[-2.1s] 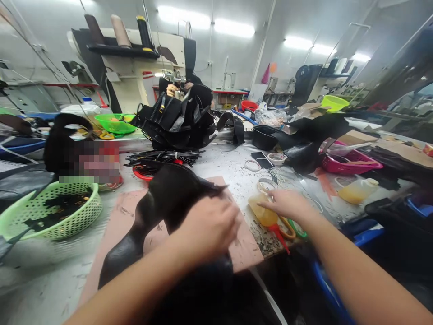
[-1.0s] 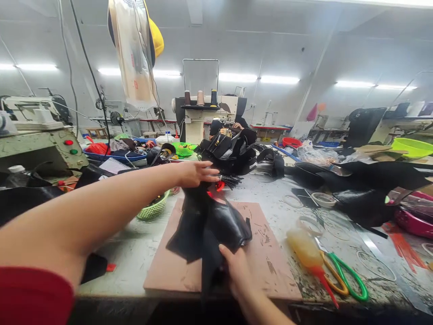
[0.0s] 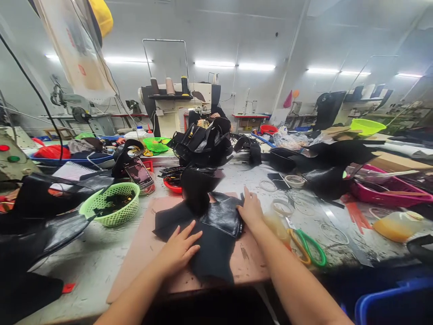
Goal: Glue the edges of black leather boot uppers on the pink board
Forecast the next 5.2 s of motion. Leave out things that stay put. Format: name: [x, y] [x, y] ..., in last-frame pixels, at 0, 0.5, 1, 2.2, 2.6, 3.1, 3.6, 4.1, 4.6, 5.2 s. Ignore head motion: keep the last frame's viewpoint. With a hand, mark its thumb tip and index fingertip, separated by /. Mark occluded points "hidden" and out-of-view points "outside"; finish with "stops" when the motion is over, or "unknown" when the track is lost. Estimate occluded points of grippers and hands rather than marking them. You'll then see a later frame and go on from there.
glue squeeze bottle with red nozzle: [277, 230] [275, 229] [294, 209] [267, 197] [267, 198] [265, 200] [266, 203] [272, 216] [275, 226] [277, 238]
black leather boot upper: [202, 221] [197, 217] [193, 216] [193, 214] [193, 215] [193, 216] stops
left hand: [197, 247]/[201, 234] [226, 232]/[234, 225] [229, 241]/[233, 219] [232, 253]/[230, 217] unknown
right hand: [239, 207]/[243, 190] [274, 222]/[284, 223] [293, 203]/[286, 210] [259, 196]/[266, 193] [260, 196]/[266, 194] [257, 198]/[264, 197] [258, 202]/[266, 199] [264, 213]/[271, 207] [267, 222]/[272, 216] [269, 234]/[275, 225]

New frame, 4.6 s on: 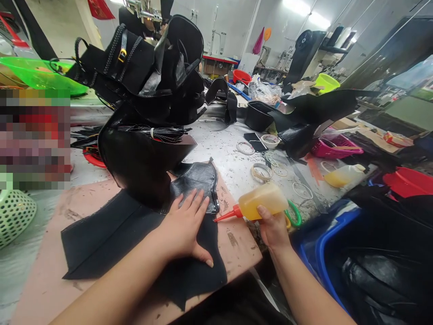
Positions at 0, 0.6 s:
glue squeeze bottle with red nozzle: [261, 203] [266, 218]
right hand: [258, 205]/[259, 192] [265, 222]/[263, 204]

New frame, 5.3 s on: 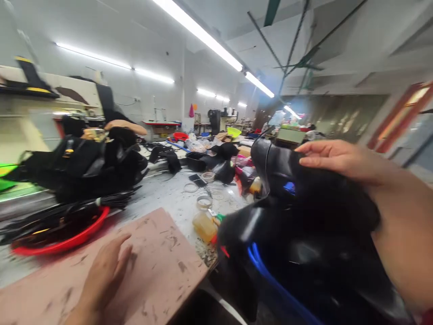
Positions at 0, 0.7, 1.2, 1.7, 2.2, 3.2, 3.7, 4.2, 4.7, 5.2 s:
glue squeeze bottle with red nozzle: [206, 228] [206, 228] [206, 228] [206, 228] [206, 228] [206, 228] [206, 228] [194, 239] [183, 203] [174, 199]
black leather boot upper: [304, 230] [110, 300] [124, 299] [106, 302] [93, 313] [92, 312] [86, 313] [88, 306] [88, 305] [86, 297]
left hand: [129, 250]/[130, 237] [18, 269]/[47, 250] outside/[181, 304] outside/[157, 303] [151, 292]/[145, 256] [157, 264]/[158, 241] [152, 253]/[152, 238] [151, 253]/[150, 237] stops
right hand: [292, 160]/[290, 158] [102, 321]/[83, 314] [170, 269]/[165, 268] [135, 234]/[126, 229] outside/[142, 314] unknown

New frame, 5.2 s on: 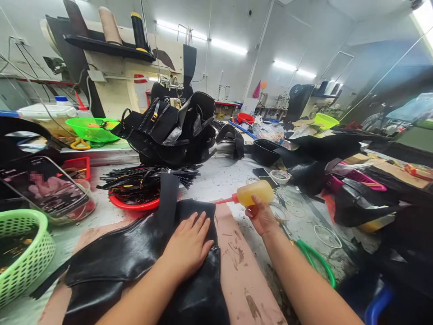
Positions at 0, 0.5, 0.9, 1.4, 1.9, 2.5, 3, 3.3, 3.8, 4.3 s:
glue squeeze bottle with red nozzle: [254, 193] [248, 194] [248, 196] [249, 196] [248, 203] [257, 219] [260, 224] [263, 235] [272, 257] [286, 276]
black leather boot upper: [152, 260] [151, 255] [151, 255] [152, 256] [153, 257] [153, 264] [153, 266] [154, 267] [153, 273] [154, 274]
right hand: [250, 197]/[252, 189] [245, 198]/[248, 190] [245, 198]/[247, 192] [246, 198]/[249, 192] [246, 205]/[246, 201] [254, 222]/[256, 216] [256, 230]/[257, 222] [260, 243]/[260, 227] [270, 265]/[267, 240] [286, 288]/[276, 253]

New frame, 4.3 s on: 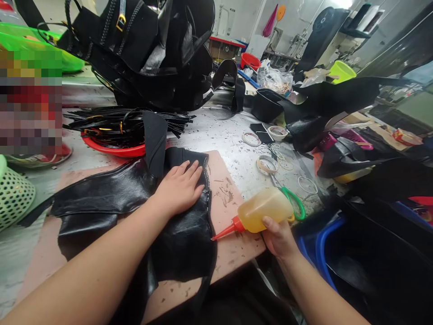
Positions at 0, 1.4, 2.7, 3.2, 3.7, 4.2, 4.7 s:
glue squeeze bottle with red nozzle: [262, 210] [262, 188] [268, 193] stops
black leather boot upper: [141, 212] [141, 216] [105, 250] [107, 222] [131, 233] [118, 252] [120, 223]
left hand: [202, 186]/[201, 168] [194, 188]/[192, 186] [78, 128]/[124, 150] [127, 212]/[139, 189] [108, 286]/[107, 249] [158, 241]/[162, 212] [171, 227]/[175, 199]
right hand: [263, 216]/[258, 194] [253, 183]/[258, 188] [197, 301]/[208, 192] outside/[179, 243] outside/[183, 309] [148, 233]/[121, 235] [106, 199]/[93, 175]

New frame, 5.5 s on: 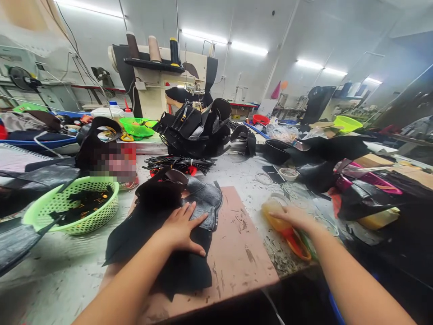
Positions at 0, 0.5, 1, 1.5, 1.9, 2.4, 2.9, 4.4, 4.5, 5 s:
glue squeeze bottle with red nozzle: [277, 218] [287, 195] [252, 192] [249, 193] [250, 194] [245, 196] [244, 198] [245, 220] [245, 221] [243, 237]
left hand: [202, 257]/[206, 215] [199, 264]/[204, 214] [195, 267]/[203, 214] unknown
right hand: [269, 213]/[274, 218] [293, 192]/[281, 193] [248, 196]/[254, 193] [247, 196]/[251, 193] [248, 196]/[251, 194] [244, 199]/[249, 195] [243, 202]/[248, 198] [246, 225]/[252, 214] [246, 226]/[254, 215] [244, 242]/[248, 235]

